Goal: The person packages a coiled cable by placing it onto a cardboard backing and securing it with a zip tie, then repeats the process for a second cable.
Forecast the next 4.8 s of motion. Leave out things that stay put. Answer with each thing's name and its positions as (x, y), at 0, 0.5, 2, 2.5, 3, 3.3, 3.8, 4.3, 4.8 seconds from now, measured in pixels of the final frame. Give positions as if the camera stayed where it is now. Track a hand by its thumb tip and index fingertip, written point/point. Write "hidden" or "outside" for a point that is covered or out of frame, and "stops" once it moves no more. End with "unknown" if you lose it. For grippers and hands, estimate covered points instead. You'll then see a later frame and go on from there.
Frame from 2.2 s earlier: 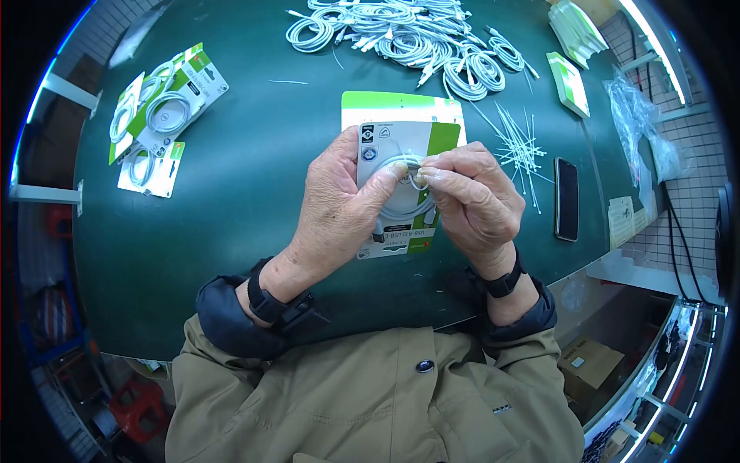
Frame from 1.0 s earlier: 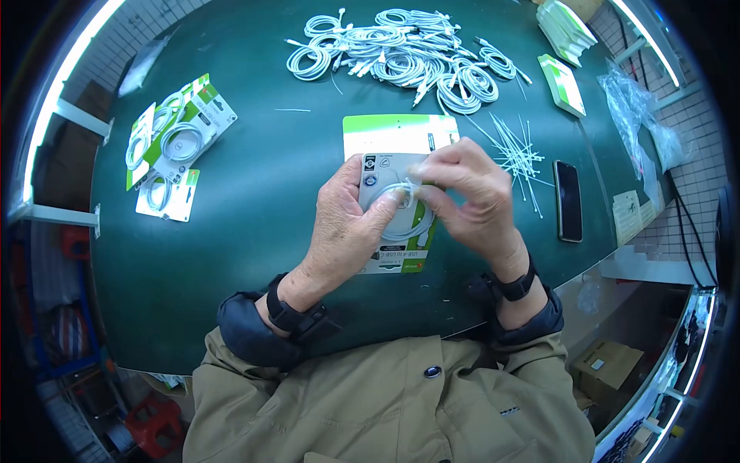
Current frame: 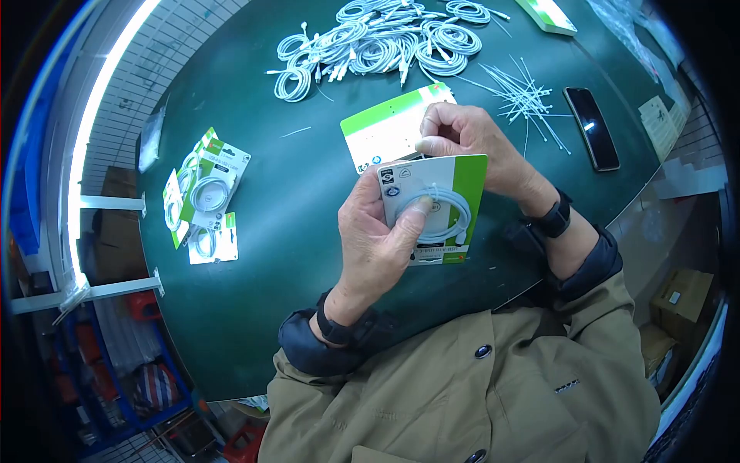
green and white card with coiled cable attached: (432, 210) (418, 212) (398, 179) (201, 187) (216, 177) stops
white zip tie: (407, 156) (426, 142) hidden hidden hidden hidden hidden hidden hidden
coiled white USB cable: (293, 84) (293, 84) (293, 84) (293, 84) (293, 84) (293, 82) (275, 86) (403, 176) (400, 173)
left hand: (427, 201)/(412, 164) (421, 185)/(403, 168) (373, 182)/(340, 143) (200, 189)/(176, 183) (195, 170)/(178, 162) (301, 92)/(286, 76) (274, 76)/(277, 88) (401, 182)/(401, 184) (393, 168)/(393, 163)
right hand: (417, 146)/(432, 149) (438, 107)/(442, 116) (417, 159)/(405, 136) (413, 166)/(398, 133) (407, 180)/(396, 164) (412, 178)/(404, 166) (409, 183)/(404, 173) (432, 140)/(395, 142) (428, 132)/(411, 148)

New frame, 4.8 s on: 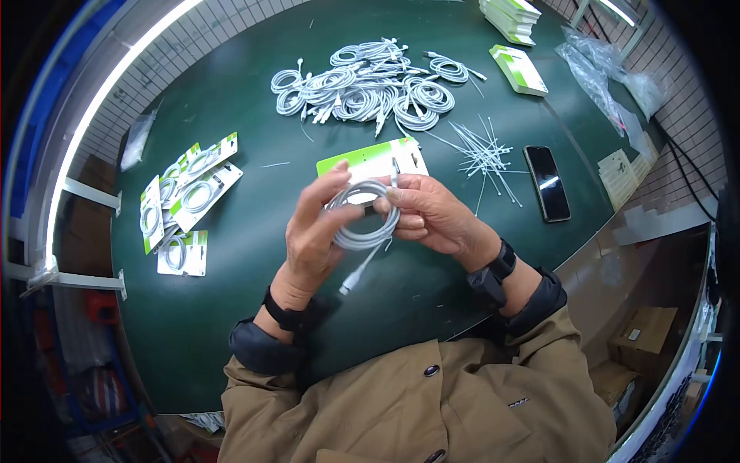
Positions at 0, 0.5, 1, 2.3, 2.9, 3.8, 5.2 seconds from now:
coiled white USB cable: (364, 215) (360, 185) (356, 199) (358, 216) (344, 214) (355, 226) (359, 208)
left hand: (359, 211)/(360, 206) (319, 186)/(347, 168) (300, 184)/(330, 168) (362, 210)/(362, 187) (318, 195)/(323, 167) (354, 209)/(352, 192) (331, 214)/(273, 163)
right hand: (393, 182)/(376, 194) (394, 176)/(367, 179) (393, 180)/(372, 192) (372, 212)/(373, 180) (358, 220)/(354, 222) (371, 200)/(358, 204) (373, 210)/(373, 229)

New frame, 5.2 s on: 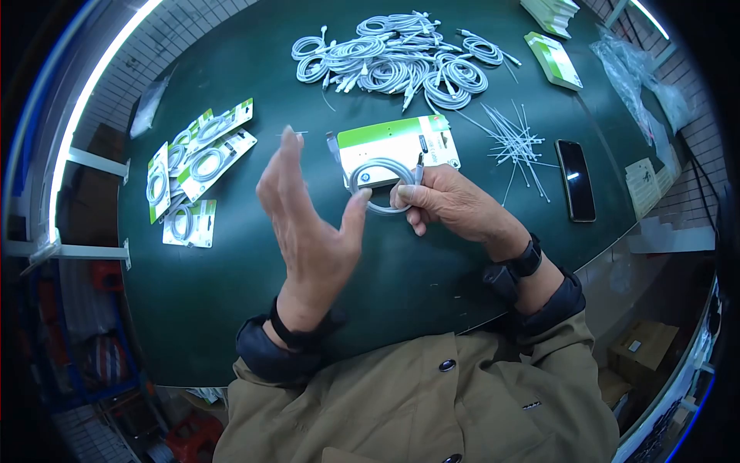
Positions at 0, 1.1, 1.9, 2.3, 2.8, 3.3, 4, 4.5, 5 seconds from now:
coiled white USB cable: (383, 186) (385, 172) (397, 197) (403, 192) (404, 186) (403, 184) (413, 180) (407, 175) (408, 187)
left hand: (352, 190)/(291, 130) (395, 201)/(404, 190) (392, 229)/(411, 224) (391, 218)/(411, 217) (398, 215)/(409, 201) (401, 210)/(415, 193) (404, 200)/(416, 178) (405, 199)/(416, 177) (408, 213)/(423, 198)
right hand: (398, 189)/(395, 209) (419, 207)/(406, 138) (415, 238)/(406, 204) (420, 221)/(411, 196) (414, 213)/(410, 185) (415, 211)/(405, 178) (418, 197)/(442, 183) (419, 200)/(441, 184) (430, 214)/(443, 191)

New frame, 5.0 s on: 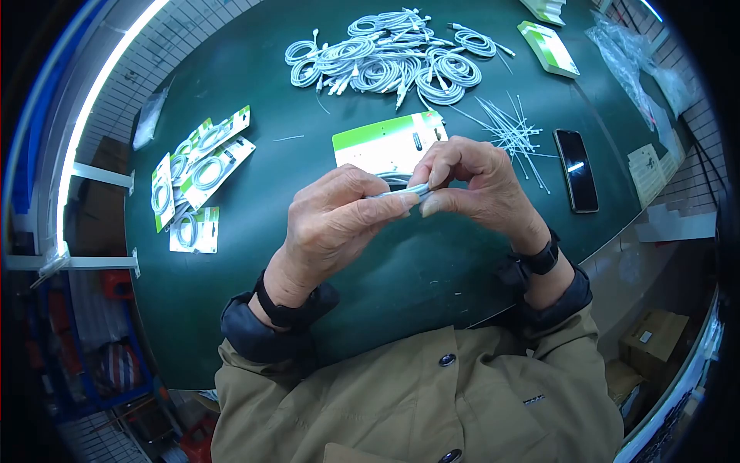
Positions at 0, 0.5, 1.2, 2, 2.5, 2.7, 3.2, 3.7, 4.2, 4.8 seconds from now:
coiled white USB cable: (397, 186) (393, 174) (396, 163) (436, 115) (453, 100) (443, 113) (387, 167) (369, 208) (371, 188) (366, 195)
green and white backing card: (390, 146) (390, 146) (390, 146) (404, 147) (405, 131) (396, 154) (385, 200) (367, 238) (376, 197) (371, 200)
left hand: (398, 212)/(410, 197) (397, 212)/(415, 202) (378, 209)/(398, 197) (390, 192)/(383, 126) (363, 146)/(374, 130) (353, 189)/(362, 177) (365, 207)/(367, 197) (343, 233)/(369, 229) (364, 224)/(373, 201) (360, 201)/(364, 189)
right hand: (420, 212)/(432, 189) (419, 200)/(411, 182) (424, 195)/(409, 184) (452, 148)/(447, 139) (462, 134)/(465, 121) (456, 153)/(461, 140) (406, 193)/(396, 180) (399, 234)/(384, 231) (401, 220)/(389, 217) (390, 231)/(384, 221)

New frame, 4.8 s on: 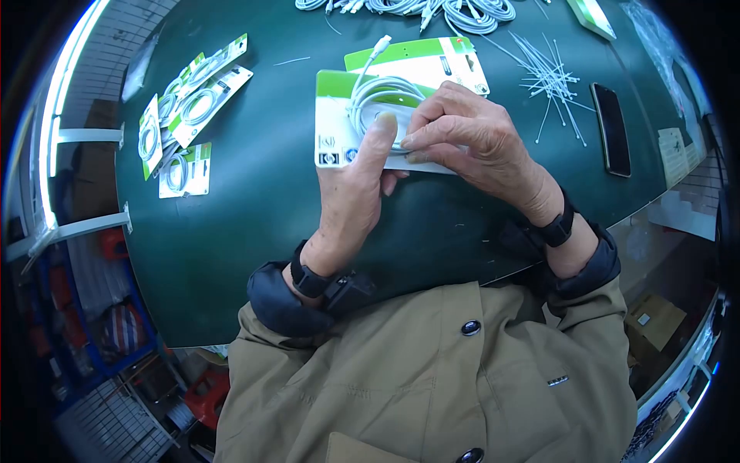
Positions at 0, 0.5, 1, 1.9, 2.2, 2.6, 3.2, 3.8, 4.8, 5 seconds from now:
coiled white USB cable: (388, 113) (394, 119) (401, 132) (406, 140) (410, 144) (388, 135) (383, 95) (381, 91) (384, 102) (384, 103)
green and white backing card: (393, 122) (397, 133) (401, 144) (408, 156) (414, 158) (392, 144) (393, 93) (392, 90) (387, 104) (389, 104)
left hand: (382, 120)/(385, 109) (382, 110)/(386, 103) (388, 113)/(395, 114) (400, 131)/(408, 128) (411, 137)/(413, 126) (383, 129)/(382, 115) (380, 100)/(373, 81) (379, 92)/(378, 85) (378, 105)/(378, 94) (377, 104)/(374, 91)
right hand: (417, 160)/(412, 145) (411, 160)/(406, 141) (412, 171)/(408, 151) (419, 178)/(414, 161) (424, 185)/(420, 166) (406, 178)/(403, 156) (413, 148)/(407, 127) (420, 137)/(417, 98) (416, 135)/(397, 126) (413, 134)/(395, 123)

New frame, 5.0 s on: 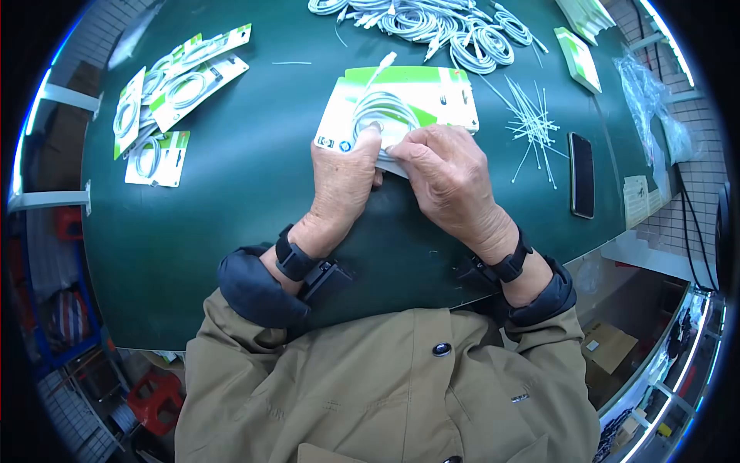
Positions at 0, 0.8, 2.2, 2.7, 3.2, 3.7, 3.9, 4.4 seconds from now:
coiled white USB cable: (385, 126) (382, 122) (375, 56) (382, 57) (406, 70) (394, 128) (401, 170) (450, 260)
green and white backing card: (387, 127) (388, 124) (402, 72) (408, 73) (431, 86) (413, 132) (412, 164) (432, 241)
white zip tie: hidden hidden hidden hidden hidden (537, 131) (552, 151) (488, 142)
left hand: (377, 125)/(375, 111) (376, 120)/(376, 113) (376, 58)/(365, 45) (384, 61)/(375, 46) (407, 74)/(396, 61) (386, 134)/(377, 106) (392, 177)/(386, 155) (410, 250)/(430, 224)
right hand: (408, 161)/(396, 148) (410, 161)/(399, 153) (540, 141)/(544, 138) (520, 152)/(526, 157) (531, 145)/(530, 144) (543, 135)/(543, 131) (561, 125)/(563, 118) (488, 96)/(475, 90)

